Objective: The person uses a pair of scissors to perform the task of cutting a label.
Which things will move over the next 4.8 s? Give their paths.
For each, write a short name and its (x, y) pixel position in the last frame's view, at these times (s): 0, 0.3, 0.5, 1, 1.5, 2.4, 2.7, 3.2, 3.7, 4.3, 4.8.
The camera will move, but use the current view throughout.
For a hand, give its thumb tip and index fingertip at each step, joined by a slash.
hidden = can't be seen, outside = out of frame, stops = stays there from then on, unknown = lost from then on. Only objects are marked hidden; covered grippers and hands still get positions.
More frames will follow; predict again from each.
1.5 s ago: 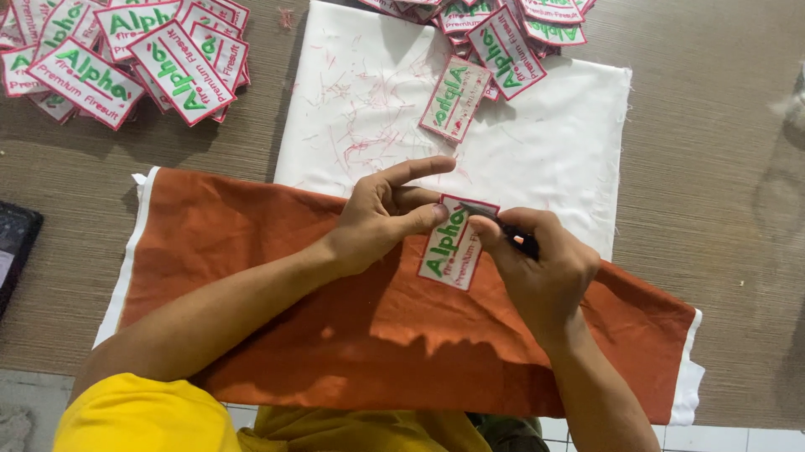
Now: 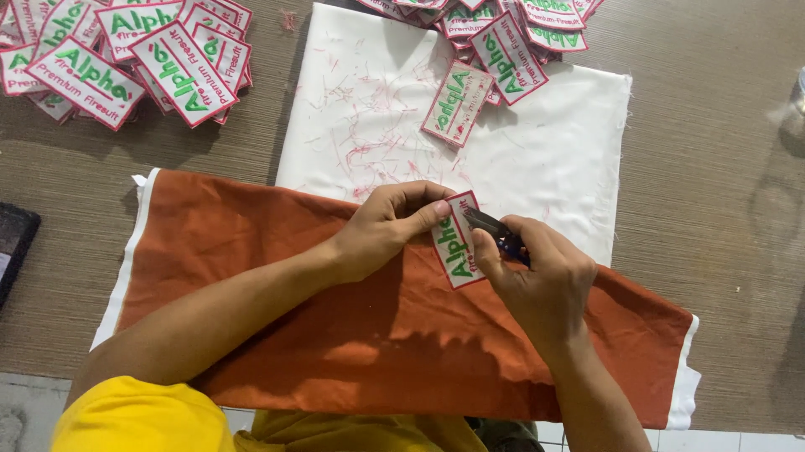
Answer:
white Alpha label with red border: (460, 240) (463, 245) (463, 245) (472, 260) (472, 223) (498, 197) (516, 193) (522, 185) (505, 191) (477, 173) (481, 180)
black thread snip scissors: (498, 234) (495, 234) (496, 235) (513, 233) (524, 225) (548, 217) (565, 213) (566, 212) (552, 215) (549, 228) (514, 245)
left hand: (452, 202)/(468, 202) (456, 209)/(470, 208) (458, 211)/(471, 210) (463, 228)/(475, 224) (462, 220)/(462, 194) (469, 242)/(481, 203) (426, 168)/(438, 140) (459, 221)/(461, 220) (477, 244)/(480, 227) (460, 215)/(464, 216) (462, 219)/(469, 221)
right hand: (480, 231)/(502, 223) (474, 229)/(498, 222) (474, 230)/(496, 225) (471, 225)/(479, 226) (497, 218)/(502, 217) (526, 203)/(530, 206) (548, 201)/(548, 207) (552, 196)/(551, 201) (530, 198)/(529, 203) (546, 216)/(536, 214) (488, 241)/(511, 231)

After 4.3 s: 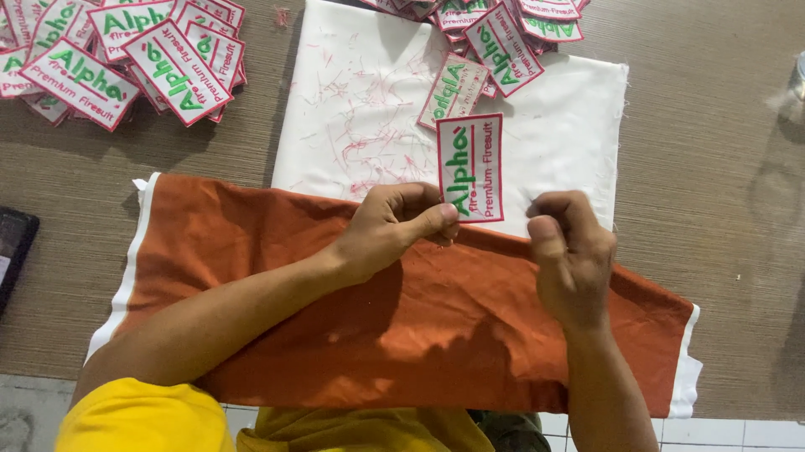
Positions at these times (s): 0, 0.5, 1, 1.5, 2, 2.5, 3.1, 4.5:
white Alpha label with red border: (470, 168) (474, 175) (476, 179) (484, 185) (475, 197) (460, 176) (465, 176) (477, 192)
black thread snip scissors: (543, 221) (510, 239) (513, 244) (597, 202) (540, 218) (496, 232) (496, 232) (537, 226)
left hand: (455, 211)/(460, 212) (456, 214)/(464, 217) (456, 213)/(458, 224) (462, 225)/(468, 222) (418, 154)/(455, 162) (439, 184)/(442, 178) (443, 197)/(447, 186) (406, 153)/(430, 147)
right hand: (541, 209)/(531, 208) (483, 236)/(506, 225) (487, 238)/(508, 235) (569, 189)/(543, 202) (503, 212)/(504, 210) (471, 234)/(502, 225) (473, 228)/(506, 221) (497, 211)/(494, 225)

